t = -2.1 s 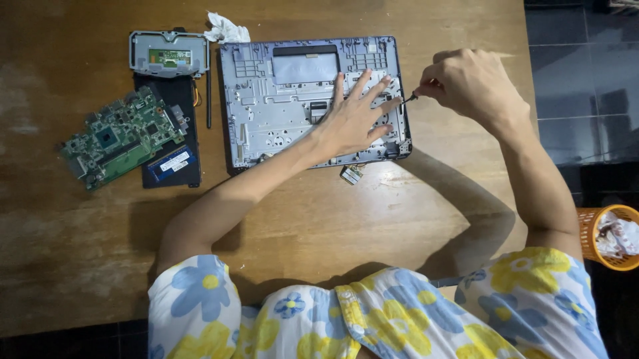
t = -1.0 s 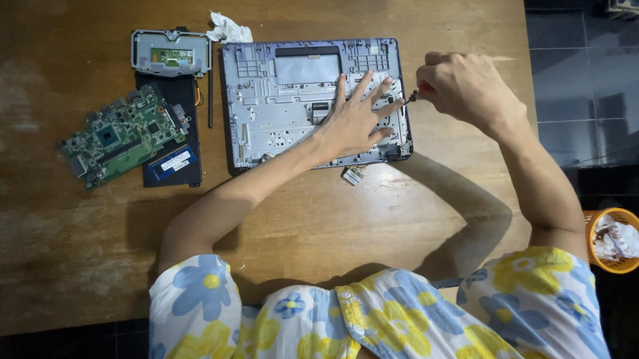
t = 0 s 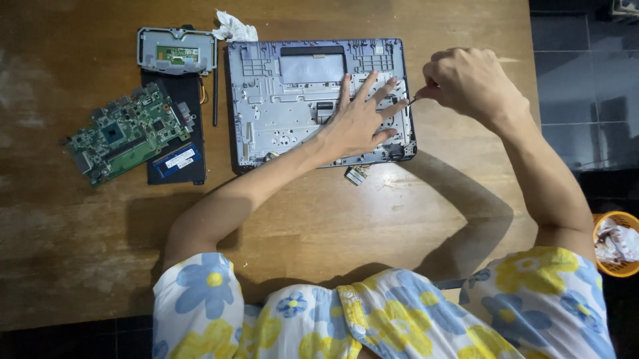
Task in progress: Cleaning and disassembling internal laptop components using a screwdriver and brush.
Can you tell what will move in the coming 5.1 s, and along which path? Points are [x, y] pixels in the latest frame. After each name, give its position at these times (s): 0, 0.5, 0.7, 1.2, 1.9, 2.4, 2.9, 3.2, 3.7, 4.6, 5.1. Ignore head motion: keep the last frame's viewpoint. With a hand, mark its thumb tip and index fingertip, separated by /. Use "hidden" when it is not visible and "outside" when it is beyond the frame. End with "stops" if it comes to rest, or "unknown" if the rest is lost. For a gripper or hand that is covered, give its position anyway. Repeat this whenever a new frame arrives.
red-handled screwdriver: [424, 93] [423, 92] [428, 91] [431, 93] [434, 98] [429, 89] [422, 89] [421, 90] [420, 93] [444, 87] [433, 89]
left hand: [399, 133]/[409, 104] [399, 132]/[409, 103] [398, 133]/[410, 102] [398, 133]/[411, 101] [399, 133]/[405, 92] [389, 103]/[395, 92] [381, 100]/[381, 87] [383, 99]/[375, 85] [377, 98]/[381, 87] [398, 129]/[405, 103] [400, 130]/[403, 103]
right hand: [419, 94]/[445, 88] [417, 94]/[442, 88] [424, 97]/[441, 87] [429, 94]/[434, 90] [431, 103]/[436, 96] [426, 95]/[432, 85] [418, 94]/[426, 86] [418, 96]/[426, 88] [416, 99]/[424, 89] [433, 90]/[441, 85] [427, 90]/[433, 89]

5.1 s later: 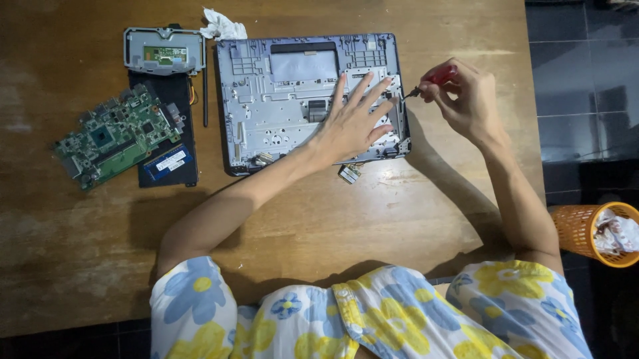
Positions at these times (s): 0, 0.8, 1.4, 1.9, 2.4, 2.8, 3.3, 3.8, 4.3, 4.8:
left hand: [394, 127]/[397, 99] [394, 128]/[395, 101] [390, 140]/[400, 110] [271, 223]/[278, 238] [243, 241]/[248, 258] [251, 261]/[251, 282] [341, 112]/[352, 83] [344, 119]/[354, 84] stops
right hand: [420, 85]/[427, 84] [420, 87]/[425, 85] [422, 90]/[428, 85] [422, 88]/[434, 82] [419, 86]/[424, 80] [418, 88]/[442, 76] [415, 92]/[430, 75] [416, 95]/[431, 82] [417, 94]/[422, 87] [422, 94]/[428, 85]

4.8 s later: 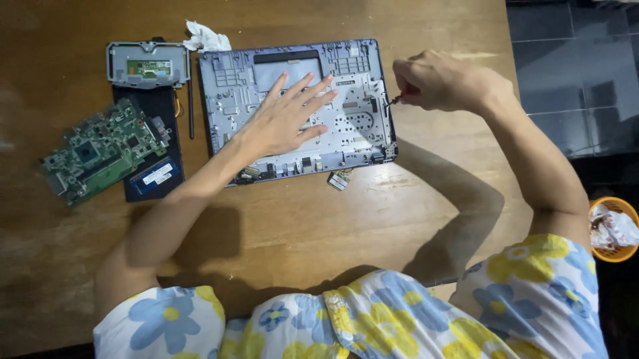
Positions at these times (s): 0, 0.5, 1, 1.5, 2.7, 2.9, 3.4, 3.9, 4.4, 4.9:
left hand: [329, 129]/[336, 90] [331, 127]/[339, 92] [330, 130]/[338, 89] [330, 129]/[338, 90] [327, 124]/[333, 95] [324, 116]/[331, 102] [324, 127]/[330, 100] [317, 133]/[324, 101] [316, 132]/[323, 101] [304, 121]/[309, 90]
right hand: [405, 97]/[410, 87] [404, 107]/[410, 91] [396, 96]/[411, 81] [400, 87]/[416, 86] [408, 98]/[410, 87] [402, 91]/[423, 82] [402, 91]/[430, 85] [394, 90]/[419, 83] [410, 99]/[416, 88] [408, 89]/[419, 81]

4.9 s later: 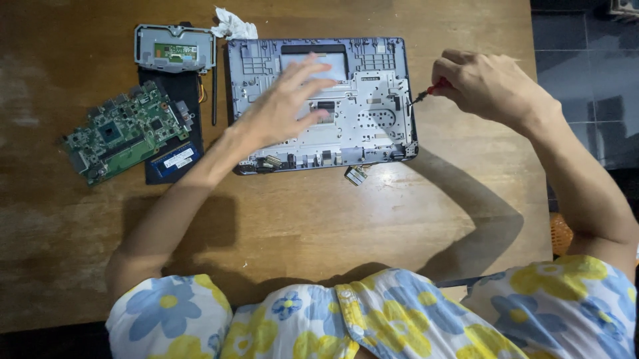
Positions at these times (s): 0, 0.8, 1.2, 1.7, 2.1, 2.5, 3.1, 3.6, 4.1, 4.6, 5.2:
red-handled screwdriver: [430, 91] [439, 81] [433, 76] [250, 123] [207, 122] [211, 126] [215, 133] stops
thin black brush: [214, 85] [214, 85] [214, 85] [205, 96] [177, 98] [228, 120] [303, 25] [286, 21] [275, 16] [268, 27] [232, 30]
left hand: [327, 114]/[335, 83] [218, 106]/[205, 91] [217, 105]/[203, 86] [205, 125]/[195, 106] [176, 121]/[177, 104] [234, 138]/[221, 102] [334, 181]/[335, 143] [326, 174]/[332, 143] stops
right hand: [433, 88]/[445, 81] [441, 81]/[447, 72] [425, 78]/[441, 74] [257, 140]/[258, 137] [217, 165]/[207, 144] [254, 122]/[245, 119] [290, 33]/[290, 37] [285, 28]/[279, 35] [270, 22]/[272, 33] [261, 36]/[263, 43] [232, 48]/[245, 59]

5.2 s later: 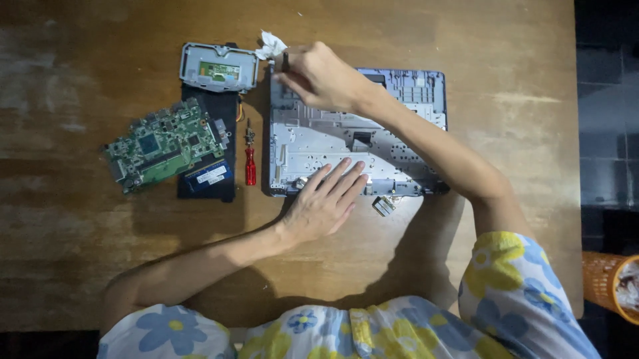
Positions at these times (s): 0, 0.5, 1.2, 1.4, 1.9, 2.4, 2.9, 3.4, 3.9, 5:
thin black brush: [285, 63] [292, 50] [309, 45] [307, 49] [315, 48] [317, 48] [322, 42] [327, 50] [345, 51] [396, 52]
right hand: [280, 78]/[290, 88] [281, 60]/[282, 67] [306, 50]/[302, 58] [302, 54]/[301, 61] [309, 53]/[309, 62] [306, 50]/[309, 64] [315, 45]/[318, 61] [318, 52]/[325, 65] [342, 52]/[341, 60] [392, 51]/[392, 62]

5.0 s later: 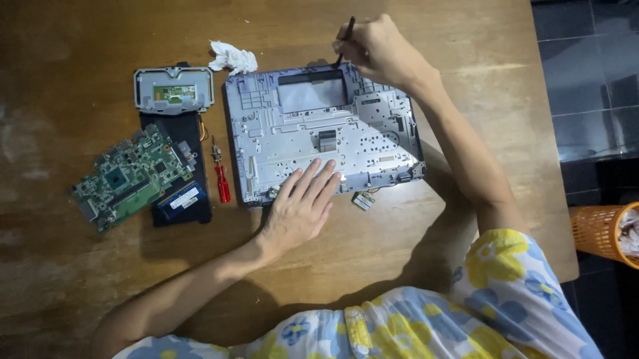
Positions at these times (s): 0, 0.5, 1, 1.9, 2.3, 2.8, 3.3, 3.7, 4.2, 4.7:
thin black brush: [345, 42] [357, 40] [357, 38] [383, 56] [388, 63] [391, 63] [401, 55] [387, 58] [391, 54] [403, 38]
right hand: [341, 42]/[343, 52] [348, 47]/[360, 63] [346, 52]/[360, 69] [372, 61]/[384, 74] [381, 66]/[386, 74] [382, 65]/[379, 67] [392, 61]/[392, 72] [378, 61]/[374, 63] [380, 56]/[378, 60] [394, 46]/[388, 53]

